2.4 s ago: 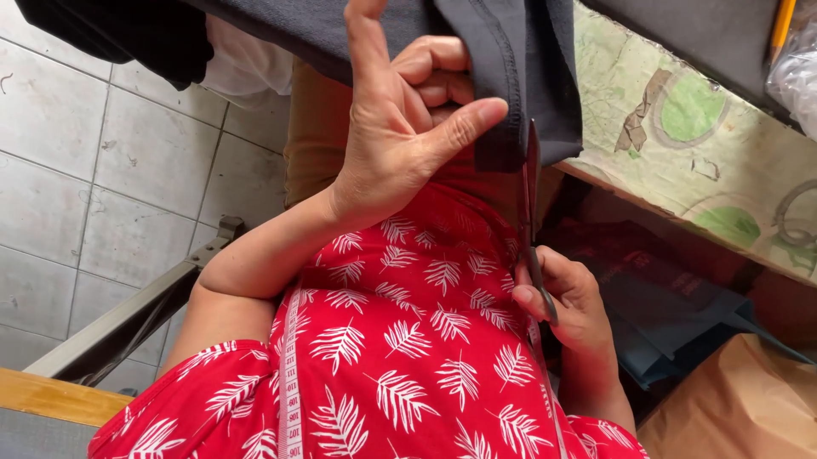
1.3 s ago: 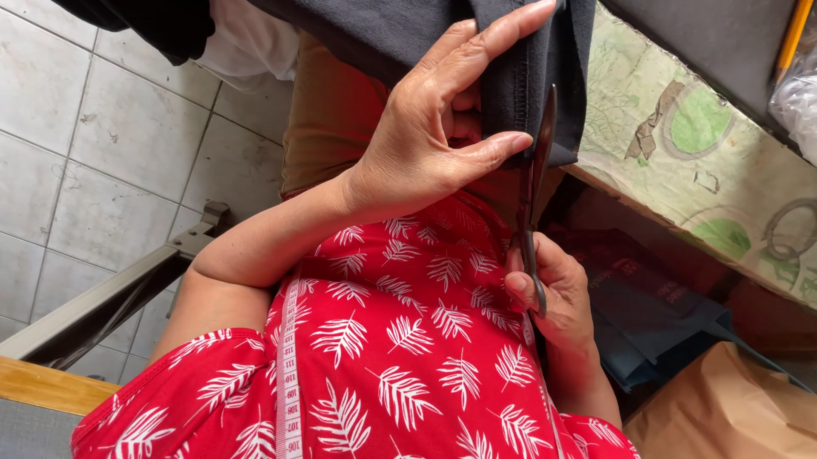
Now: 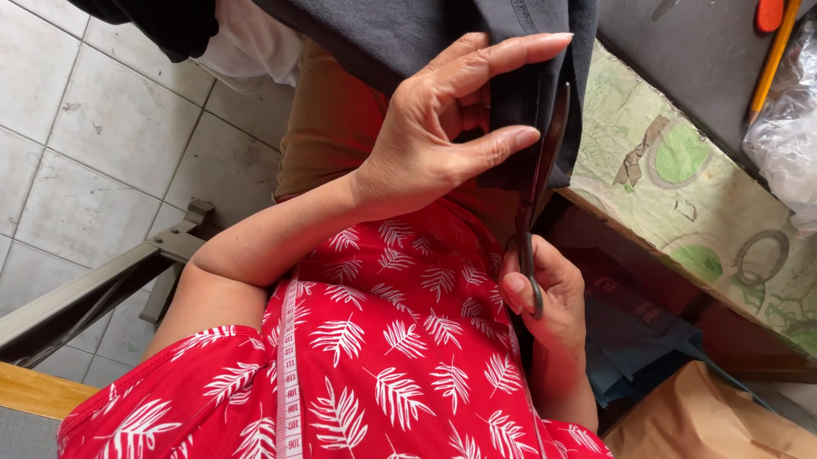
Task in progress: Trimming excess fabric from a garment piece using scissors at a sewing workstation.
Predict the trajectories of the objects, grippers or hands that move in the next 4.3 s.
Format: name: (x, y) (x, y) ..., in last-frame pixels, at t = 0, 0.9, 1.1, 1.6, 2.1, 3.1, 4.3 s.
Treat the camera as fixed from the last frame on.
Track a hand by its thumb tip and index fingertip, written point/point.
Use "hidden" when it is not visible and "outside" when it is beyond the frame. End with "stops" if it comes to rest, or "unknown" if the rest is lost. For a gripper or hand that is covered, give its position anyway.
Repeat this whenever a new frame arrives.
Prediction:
black metal scissors: (534, 204) (534, 177) (534, 172) (535, 162) (529, 164) (521, 150) (517, 149)
dark grey garment: (492, 57) (457, 24) (450, 13) outside outside outside outside
left hand: (541, 133)/(553, 38) (539, 127)/(550, 10) (536, 127)/(549, 7) (535, 98)/outside (527, 83)/outside (512, 76)/outside (501, 88)/outside
right hand: (509, 275)/(514, 282) (512, 257)/(511, 263) (502, 249)/(512, 260) (511, 241)/(514, 250) (496, 238)/(509, 249) (503, 229)/(511, 240) (489, 226)/(508, 238)

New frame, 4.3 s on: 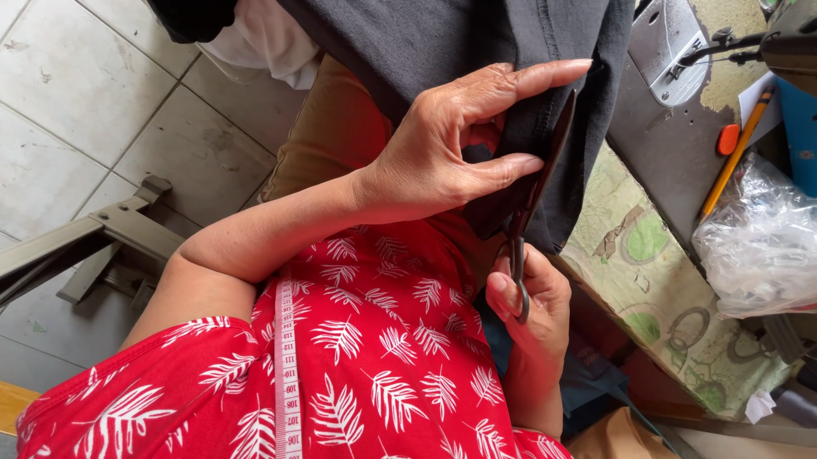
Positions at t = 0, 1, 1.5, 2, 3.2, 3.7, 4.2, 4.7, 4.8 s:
black metal scissors: (527, 210) (527, 207) (530, 203) (533, 194) (526, 193) (532, 188) stops
dark grey garment: (483, 54) (481, 44) (479, 44) (475, 36) (464, 18) (467, 21) (466, 21) (459, 12) (462, 11)
left hand: (538, 165)/(574, 67) (548, 137)/(572, 63) (547, 148)/(574, 53) (544, 143)/(577, 40) (542, 114)/(566, 31) (531, 133)/(567, 23) (542, 126)/(570, 18) (543, 107)/(567, 26) (544, 105)/(570, 22)
right hand: (493, 275)/(505, 287) (500, 276)/(503, 284) (492, 269)/(504, 282) (504, 269)/(508, 277) (498, 265)/(507, 279) (497, 261)/(508, 273) (509, 261)/(512, 273) (493, 258)/(505, 273) (499, 259)/(505, 271)

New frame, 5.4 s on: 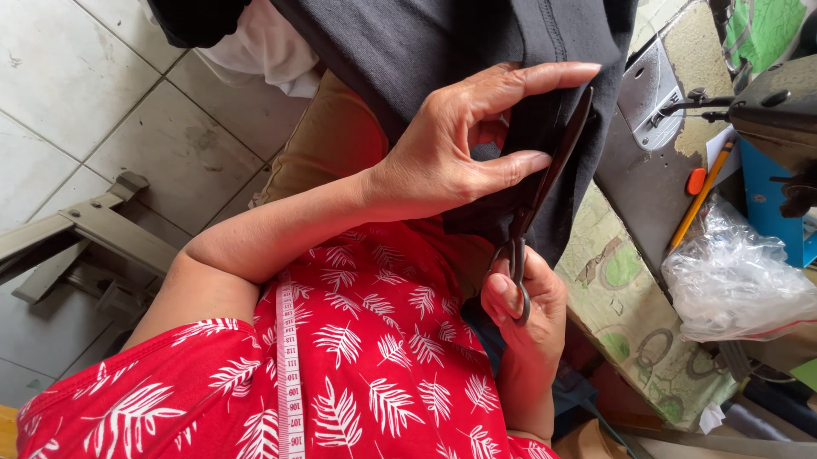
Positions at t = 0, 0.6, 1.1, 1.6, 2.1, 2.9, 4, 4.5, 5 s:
left hand: (547, 158)/(584, 75) (543, 157)/(584, 59) (545, 149)/(582, 59) (547, 137)/(577, 66) (535, 151)/(574, 60) (539, 154)/(579, 62) (560, 135)/(591, 74) (546, 152)/(589, 63) (555, 157)/(587, 44)

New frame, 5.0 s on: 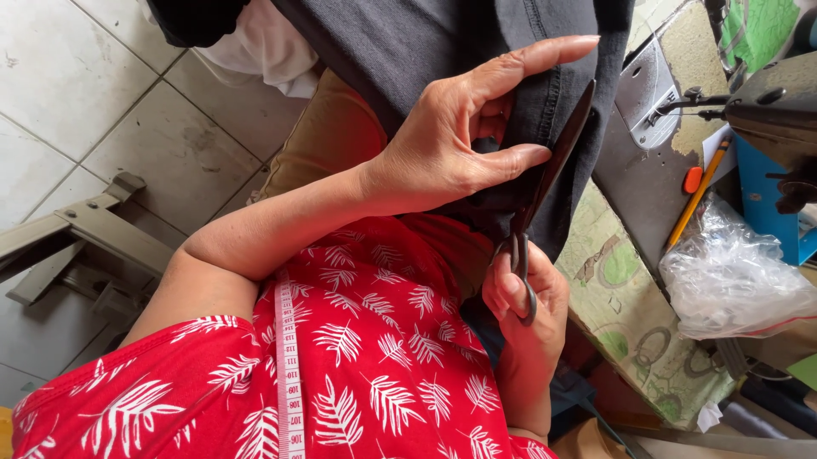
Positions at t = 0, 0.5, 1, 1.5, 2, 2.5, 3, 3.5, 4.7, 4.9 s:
left hand: (551, 157)/(582, 47) (550, 140)/(580, 65) (538, 159)/(578, 63) (546, 153)/(575, 47) (555, 136)/(581, 64) (548, 155)/(587, 57) (554, 149)/(593, 51) (561, 136)/(590, 71) (556, 151)/(590, 57) (553, 154)/(591, 61)

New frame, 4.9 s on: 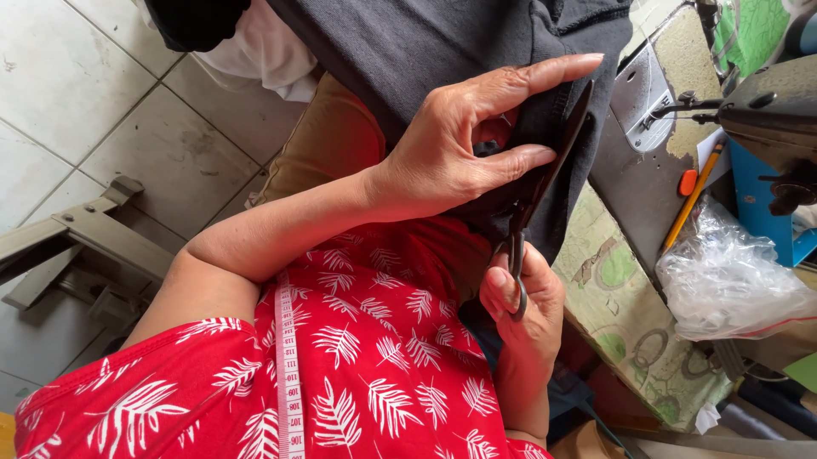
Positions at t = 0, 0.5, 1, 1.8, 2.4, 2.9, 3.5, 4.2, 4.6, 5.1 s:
black metal scissors: (531, 204) (534, 198) (529, 202) (531, 200) (534, 195) (528, 200) (528, 196) (525, 192) (531, 190) (511, 193)
left hand: (550, 156)/(587, 65) (554, 148)/(583, 54) (546, 147)/(593, 47) (535, 169)/(584, 62) (554, 145)/(588, 58) (560, 95)/(571, 66) (553, 107)/(572, 69) (545, 132)/(547, 32) (540, 139)/(540, 35) (540, 138)/(538, 36)
right hand: (494, 270)/(505, 286) (507, 269)/(500, 277) (493, 265)/(501, 282) (495, 266)/(511, 287) (503, 266)/(503, 276) (490, 267)/(498, 281) (488, 263)/(500, 279) (487, 262)/(495, 275) (497, 270)/(494, 277) (474, 260)/(489, 278)

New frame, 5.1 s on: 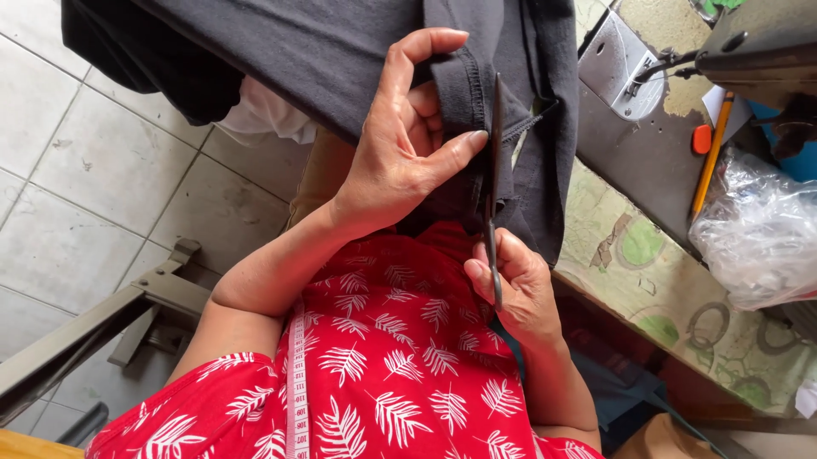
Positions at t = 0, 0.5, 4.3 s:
black metal scissors: (493, 191) (590, 228) (475, 308)
dark grey garment: (408, 70) (426, 83) (447, 174)
left hand: (487, 136)/(459, 45) (529, 52)/(553, 41) (339, 129)/(331, 162)
right hand: (468, 262)/(489, 278) (560, 319)/(564, 320) (467, 361)/(476, 362)

